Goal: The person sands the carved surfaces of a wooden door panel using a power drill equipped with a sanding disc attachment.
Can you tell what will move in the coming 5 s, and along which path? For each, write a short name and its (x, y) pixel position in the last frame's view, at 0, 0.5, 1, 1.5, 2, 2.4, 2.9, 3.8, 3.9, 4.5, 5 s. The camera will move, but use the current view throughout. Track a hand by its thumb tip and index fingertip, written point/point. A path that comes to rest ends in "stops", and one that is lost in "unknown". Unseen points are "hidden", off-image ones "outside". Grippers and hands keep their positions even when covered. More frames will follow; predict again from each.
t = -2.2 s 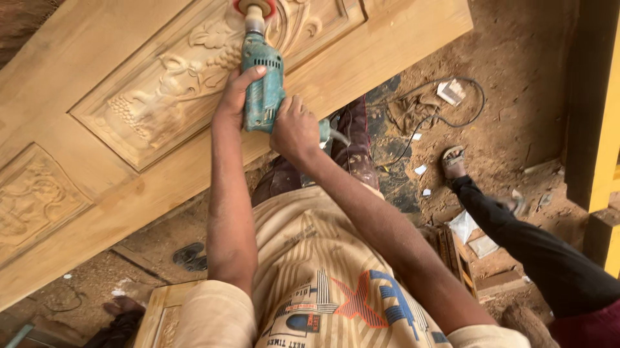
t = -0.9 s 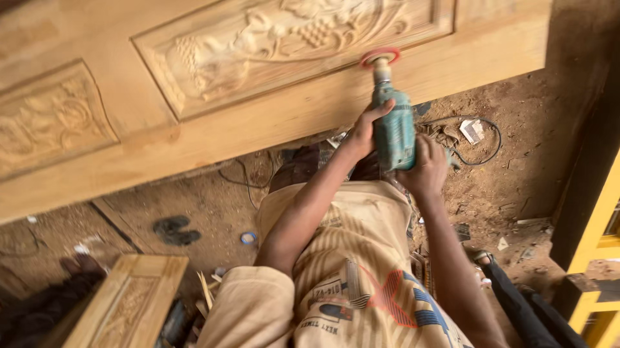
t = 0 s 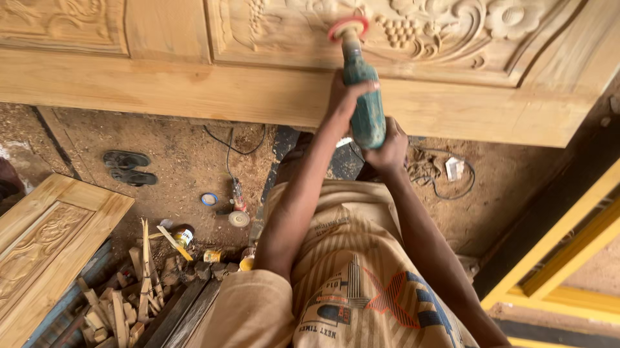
teal power drill with red brush disc: (362, 92) (372, 87) (361, 94) (408, 79) (382, 71) (389, 71) (394, 65) (415, 75) (428, 77) (423, 91) (427, 83)
left hand: (377, 87)/(363, 75) (387, 82)/(377, 72) (377, 89)/(374, 80) (426, 82)/(419, 72) (401, 66)/(395, 61) (407, 67)/(400, 65) (408, 59)/(403, 60) (432, 70)/(424, 66) (447, 72)/(436, 68) (441, 86)/(430, 83) (442, 79)/(435, 68)
right hand: (363, 134)/(378, 124) (361, 135)/(375, 122) (355, 140)/(366, 130) (381, 129)/(397, 118) (365, 126)/(384, 108) (370, 127)/(383, 114) (381, 125)/(390, 108) (400, 133)/(404, 115) (410, 133)/(414, 121) (410, 141)/(417, 127) (407, 135)/(415, 120)

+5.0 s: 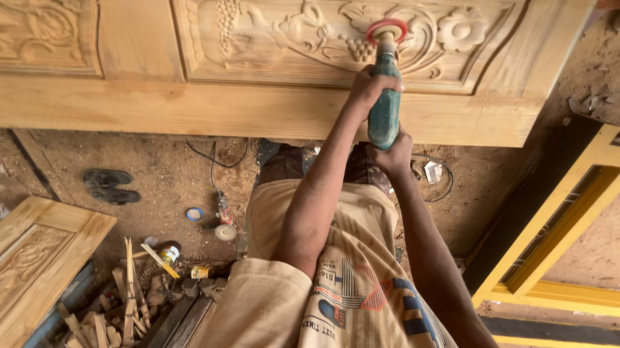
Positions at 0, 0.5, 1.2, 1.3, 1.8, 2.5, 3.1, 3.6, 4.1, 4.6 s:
teal power drill with red brush disc: (386, 92) (366, 92) (352, 93) (361, 96) (377, 104) (359, 105) (358, 107) (358, 110) (403, 106) (411, 95)
left hand: (398, 87)/(392, 78) (377, 87)/(376, 76) (364, 89)/(364, 76) (374, 94)/(374, 80) (391, 102)/(389, 91) (372, 104)/(371, 91) (372, 105)/(371, 95) (369, 104)/(363, 94) (384, 107)/(380, 83) (399, 198)/(381, 163)
right hand: (372, 140)/(379, 127) (359, 140)/(374, 123) (349, 141)/(363, 126) (355, 143)/(370, 129) (363, 148)/(382, 137) (355, 150)/(371, 139) (361, 154)/(372, 140) (354, 163)/(359, 146) (393, 163)/(384, 136) (407, 150)/(394, 126)

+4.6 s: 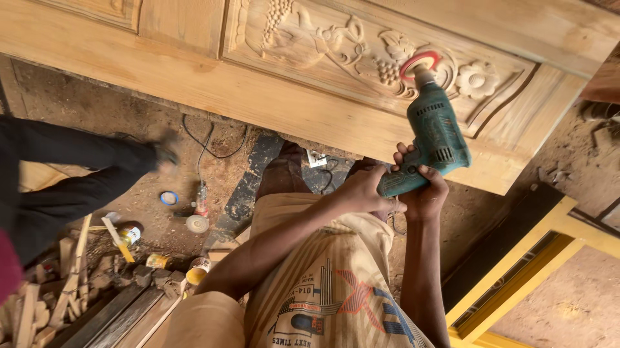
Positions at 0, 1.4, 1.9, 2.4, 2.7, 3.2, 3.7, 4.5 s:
teal power drill with red brush disc: (433, 122) (414, 152) (540, 269) outside outside outside outside outside
left hand: (402, 213)/(388, 179) (342, 184)/(367, 144) (460, 262)/(478, 242) (609, 343)/outside (590, 319)/outside outside outside outside
right hand: (422, 169)/(412, 146) (403, 155)/(412, 147) (539, 286)/(559, 264) outside outside outside outside outside

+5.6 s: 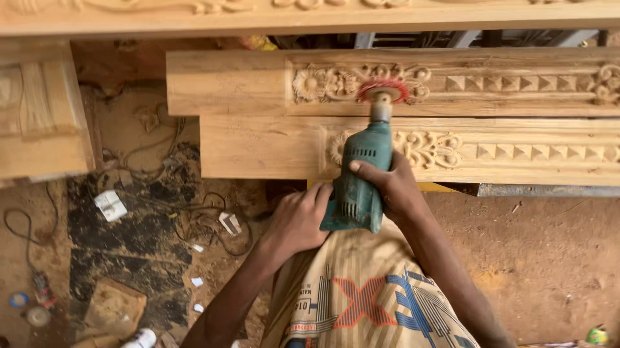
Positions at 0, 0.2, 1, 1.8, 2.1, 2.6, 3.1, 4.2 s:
teal power drill with red brush disc: (368, 159) (368, 152) (328, 128) (326, 121) (327, 110) (316, 121) (317, 114) (340, 111)
left hand: (340, 219)/(326, 185) (346, 206)/(331, 177) (327, 193)/(315, 172) (332, 194)/(317, 169) (331, 187)/(318, 161) (320, 194)/(309, 169) (328, 191)/(314, 164) (338, 192)/(321, 159)
right hand: (350, 164)/(355, 151) (354, 154)/(362, 139) (303, 123)/(316, 113) (308, 116)/(318, 105) (308, 108)/(317, 101) (295, 118)/(304, 113) (297, 113)/(310, 102) (326, 105)/(331, 103)

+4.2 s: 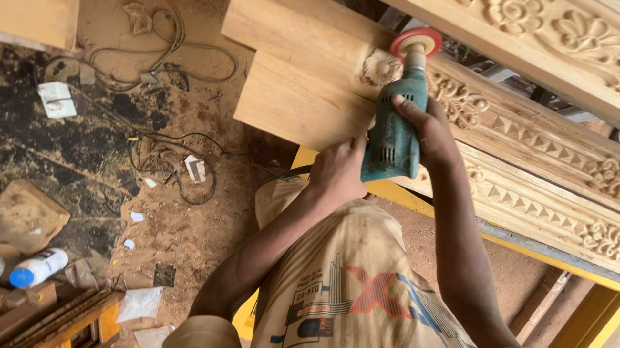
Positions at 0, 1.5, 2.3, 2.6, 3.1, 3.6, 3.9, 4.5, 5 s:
teal power drill with red brush disc: (403, 110) (467, 139) (472, 143) (486, 148) (460, 143) (486, 157) (475, 139) (386, 117) (447, 177)
left hand: (362, 185)/(360, 148) (397, 195)/(412, 154) (406, 197)/(416, 157) (412, 195)/(430, 159) (395, 196)/(405, 157) (409, 195)/(429, 162) (407, 191)/(422, 156) (363, 189)/(356, 151) (459, 183)/(460, 167)
right hand: (400, 100)/(395, 99) (478, 129)/(467, 127) (485, 135)/(476, 132) (492, 139)/(483, 138) (467, 135)/(459, 130) (498, 147)/(488, 142) (484, 128)/(475, 126) (376, 112)/(384, 102) (420, 194)/(466, 165)

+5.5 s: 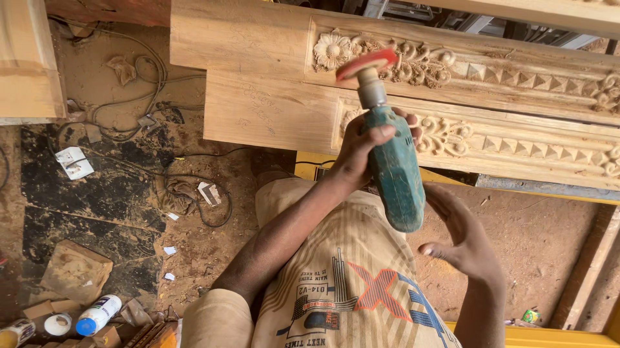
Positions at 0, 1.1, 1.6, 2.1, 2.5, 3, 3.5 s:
teal power drill with red brush disc: (389, 150) (422, 117) (395, 111) (349, 121) (347, 128) (346, 130) (341, 130)
left hand: (392, 136)/(406, 121) (419, 125)/(425, 95) (389, 107)/(401, 98) (366, 121)/(349, 106) (363, 135)/(348, 116) (361, 144)/(349, 141) (349, 144)/(348, 140)
right hand: (421, 256)/(424, 181) (426, 216)/(412, 165) (393, 184)/(395, 172) (342, 186)/(355, 164) (338, 194)/(352, 165) (336, 195)/(356, 160) (344, 200)/(361, 163)

